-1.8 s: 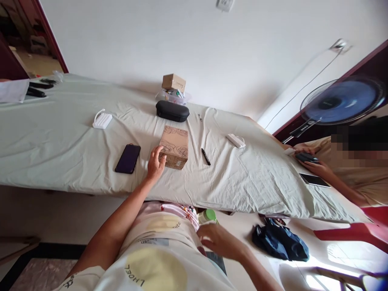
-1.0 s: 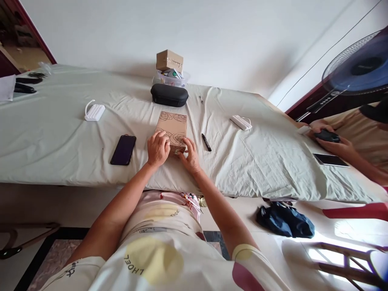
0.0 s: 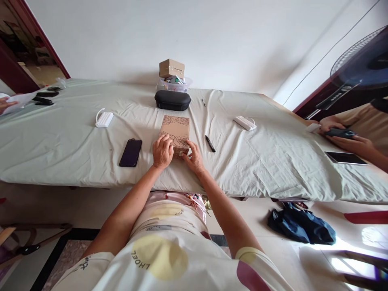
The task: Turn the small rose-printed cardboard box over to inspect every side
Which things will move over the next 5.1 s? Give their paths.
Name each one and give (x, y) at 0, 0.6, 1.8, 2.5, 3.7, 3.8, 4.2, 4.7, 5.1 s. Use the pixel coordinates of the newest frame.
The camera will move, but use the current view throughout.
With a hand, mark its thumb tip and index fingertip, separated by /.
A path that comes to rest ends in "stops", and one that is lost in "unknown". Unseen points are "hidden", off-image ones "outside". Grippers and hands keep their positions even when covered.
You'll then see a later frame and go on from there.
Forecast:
left hand: (171, 145)/(172, 141) (167, 139)/(171, 138) (164, 150)/(157, 144) (157, 144)/(155, 137) (155, 143)/(155, 145) (156, 143)/(156, 143) (160, 145)/(156, 136) (175, 154)/(171, 141) (162, 146)/(163, 139)
right hand: (183, 154)/(185, 140) (177, 155)/(178, 144) (191, 151)/(191, 144) (204, 141)/(206, 135) (193, 148)/(196, 140) (195, 146)/(199, 138) (197, 145)/(196, 141) (179, 160)/(172, 153) (195, 150)/(194, 142)

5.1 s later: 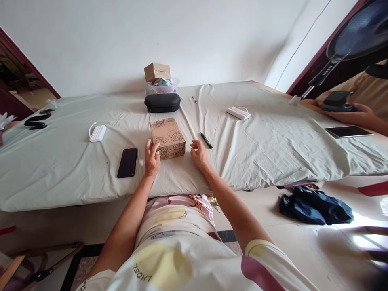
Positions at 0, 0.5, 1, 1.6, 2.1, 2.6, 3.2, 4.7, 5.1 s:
left hand: (157, 151)/(158, 144) (152, 149)/(143, 141) (168, 153)/(165, 144) (156, 151)/(160, 145) (163, 154)/(156, 149) (161, 154)/(157, 150) (157, 151)/(153, 145) (168, 158)/(164, 146) (167, 158)/(166, 158)
right hand: (191, 149)/(190, 142) (179, 160)/(174, 159) (183, 151)/(179, 150) (177, 144)/(174, 142) (196, 150)/(194, 148) (190, 150)/(192, 148) (188, 146)/(193, 147) (184, 156)/(186, 154) (184, 156)/(186, 156)

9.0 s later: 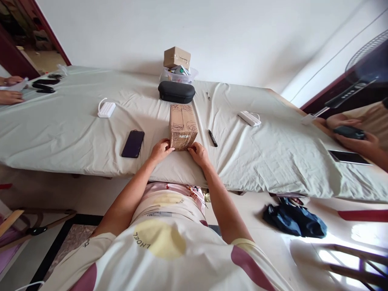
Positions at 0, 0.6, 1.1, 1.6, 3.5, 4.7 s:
right hand: (189, 148)/(191, 149) (189, 148)/(192, 149) (190, 148)/(193, 150) (190, 148)/(193, 150) (155, 171)/(163, 173) (195, 136)/(193, 130)

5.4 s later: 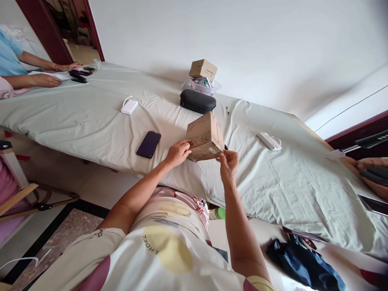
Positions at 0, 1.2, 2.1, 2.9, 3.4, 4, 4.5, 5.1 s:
left hand: (189, 150)/(188, 152) (192, 144)/(196, 144) (185, 140)/(187, 137) (180, 147)/(180, 136) (179, 146)/(180, 135) (182, 150)/(179, 136) unknown
right hand: (221, 152)/(223, 152) (203, 157)/(203, 151) (220, 148)/(219, 150) (211, 154)/(216, 157) (210, 157)/(215, 157) (210, 157)/(214, 158) (211, 158)/(214, 158) (223, 152)/(226, 151)

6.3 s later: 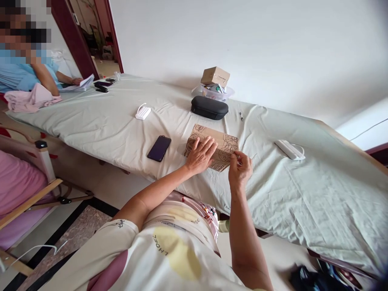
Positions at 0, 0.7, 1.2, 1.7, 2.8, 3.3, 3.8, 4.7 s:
left hand: (213, 159)/(217, 144) (205, 154)/(211, 146) (196, 161)/(194, 151) (193, 151)/(194, 146) (202, 147)/(200, 147) (214, 154)/(208, 150) (201, 148)/(198, 143) (194, 149)/(194, 139)
right hand: (234, 155)/(233, 153) (225, 151)/(226, 150) (211, 167)/(212, 165) (208, 164)/(207, 164) (221, 160)/(221, 167) (218, 156)/(224, 155) unknown

